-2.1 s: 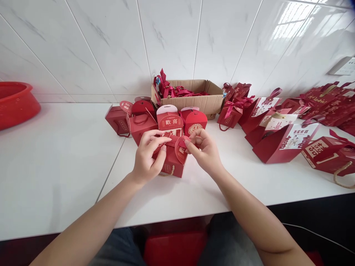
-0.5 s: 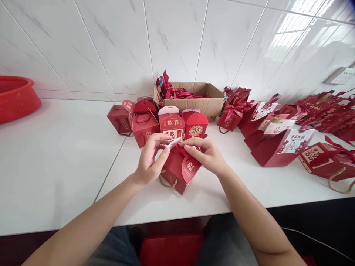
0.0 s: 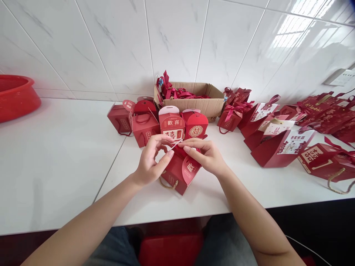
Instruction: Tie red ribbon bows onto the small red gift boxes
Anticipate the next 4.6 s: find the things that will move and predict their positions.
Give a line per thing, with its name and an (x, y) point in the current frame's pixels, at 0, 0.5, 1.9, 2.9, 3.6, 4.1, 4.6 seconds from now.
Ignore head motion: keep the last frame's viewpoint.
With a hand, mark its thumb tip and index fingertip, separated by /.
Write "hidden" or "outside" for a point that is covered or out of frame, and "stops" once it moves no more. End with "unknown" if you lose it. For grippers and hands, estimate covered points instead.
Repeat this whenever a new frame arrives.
red gift box with gold rope handle: (180, 171) (178, 174) (165, 171) (171, 172) stops
red satin ribbon: (179, 148) (175, 151) (141, 141) (187, 151) (178, 150) (173, 157) (171, 155)
left hand: (173, 153)/(171, 140) (172, 145)/(171, 156) (75, 107)/(82, 115) (168, 151)/(154, 158) (145, 137)/(144, 134) (148, 165)/(148, 181) (151, 165)/(145, 189)
right hand: (184, 149)/(176, 147) (181, 156)/(173, 153) (183, 173)/(170, 153) (199, 150)/(210, 157) (213, 140)/(209, 141) (197, 171)/(196, 199) (197, 152)/(187, 159)

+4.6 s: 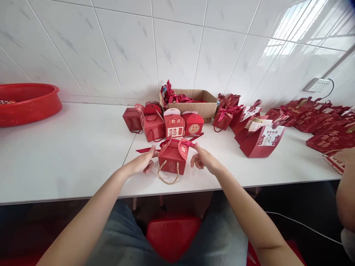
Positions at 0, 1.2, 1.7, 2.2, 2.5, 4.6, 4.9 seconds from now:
red gift box with gold rope handle: (173, 157) (172, 149) (170, 135) (169, 133) (170, 133) (175, 147) (175, 147)
red satin ribbon: (174, 144) (178, 113) (176, 95) (171, 98) (172, 100) (178, 137) (178, 137)
left hand: (160, 150)/(155, 168) (181, 90)/(180, 98) (178, 90)/(173, 88) (182, 90)/(180, 88) (179, 89)/(179, 87) unknown
right hand: (194, 141)/(186, 149) (183, 93)/(180, 101) (182, 88)/(178, 94) (171, 102)/(169, 102) (173, 99)/(171, 106) (213, 147)/(209, 149) (222, 132)/(224, 127)

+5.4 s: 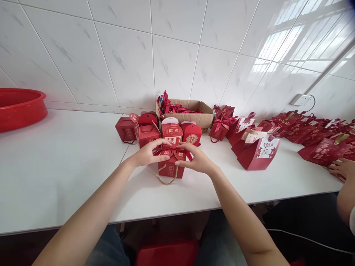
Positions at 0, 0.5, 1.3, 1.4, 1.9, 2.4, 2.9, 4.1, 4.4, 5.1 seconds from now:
red gift box with gold rope handle: (171, 162) (171, 162) (172, 165) (173, 165) (173, 164) (174, 165) (175, 164) (188, 164) stops
red satin ribbon: (172, 149) (171, 150) (172, 155) (172, 156) (173, 155) (175, 157) (183, 157) (187, 151) (187, 151) (187, 157)
left hand: (170, 157)/(173, 147) (169, 164)/(170, 150) (173, 161)/(170, 156) (173, 161)/(170, 157) (171, 153)/(167, 156) (171, 156)/(167, 159) (172, 157)/(168, 159) (191, 142)/(187, 142) (185, 147)/(181, 145) (180, 157)/(174, 160)
right hand: (175, 163)/(175, 148) (176, 162)/(173, 153) (177, 156)/(176, 157) (177, 157)/(176, 158) (178, 155)/(179, 158) (181, 156)/(186, 155) (189, 157)/(189, 161) (187, 151)/(184, 149) (187, 152)/(186, 154) (187, 157)/(187, 161)

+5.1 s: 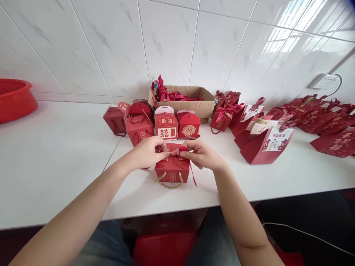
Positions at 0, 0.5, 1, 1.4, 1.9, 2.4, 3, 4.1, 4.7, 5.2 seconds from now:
red gift box with gold rope handle: (172, 165) (172, 165) (180, 172) (177, 175) (175, 167) (171, 165) (167, 166) (162, 168) (162, 168) (165, 167)
red satin ribbon: (179, 152) (178, 151) (181, 148) (178, 150) (177, 144) (171, 148) (169, 146) (171, 149) (173, 156) (172, 154)
left hand: (171, 153)/(165, 156) (168, 154)/(166, 157) (195, 140)/(201, 137) (189, 134)/(191, 127) (177, 143)/(173, 146) (177, 151)/(173, 146) (175, 150)/(171, 141) (173, 153)/(169, 153) (168, 154)/(168, 154) (169, 151)/(170, 151)
right hand: (179, 153)/(179, 157) (179, 151)/(175, 155) (181, 156)/(177, 162) (178, 150)/(178, 161) (176, 146)/(178, 146) (174, 148)/(176, 148) (172, 153)/(172, 152) (173, 149)/(172, 153) (179, 156)/(178, 153) (176, 151)/(169, 147)

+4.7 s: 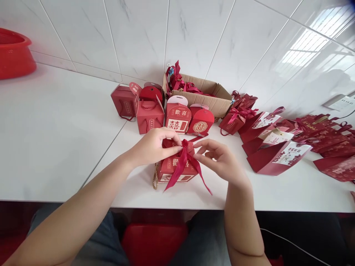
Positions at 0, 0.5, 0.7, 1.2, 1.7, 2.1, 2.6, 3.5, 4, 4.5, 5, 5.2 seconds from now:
red satin ribbon: (186, 151) (186, 149) (184, 149) (184, 150) (184, 151) (185, 152) (185, 152) (194, 150) (190, 149) (189, 152) (186, 152) (186, 153)
left hand: (182, 147)/(180, 148) (183, 144)/(183, 145) (182, 144)/(182, 145) (180, 144)/(181, 146) (178, 145)/(179, 148) (179, 145)/(184, 144) (177, 144)/(181, 148) (191, 147)/(191, 148) (190, 144)/(188, 148) (191, 146)/(190, 138) (183, 145)/(181, 146) (182, 143)/(179, 145)
right hand: (194, 152)/(192, 148) (191, 146)/(184, 140) (193, 148)/(185, 142) (200, 150)/(183, 150) (197, 154)/(180, 153) (198, 153)/(182, 148) (203, 153)/(188, 153) (198, 150)/(201, 143) (196, 164)/(195, 167) (197, 151)/(191, 141) (199, 150)/(183, 152) (198, 151)/(181, 156)

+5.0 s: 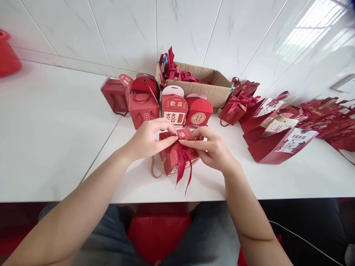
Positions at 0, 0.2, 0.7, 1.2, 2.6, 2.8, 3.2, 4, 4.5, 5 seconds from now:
left hand: (178, 138)/(176, 139) (177, 136)/(174, 138) (177, 135)/(173, 137) (175, 134)/(171, 136) (178, 136)/(178, 135) (179, 137)/(175, 134) (181, 137)/(175, 134) (178, 134)/(172, 132) (179, 143)/(174, 132) (179, 146)/(183, 135)
right hand: (196, 142)/(178, 145) (195, 144)/(176, 149) (193, 144)/(178, 137) (195, 145)/(180, 141) (189, 135)/(186, 134) (189, 137)/(186, 134) (189, 137)/(185, 135) (189, 139)/(185, 133) (193, 137)/(192, 133) (193, 141)/(191, 129)

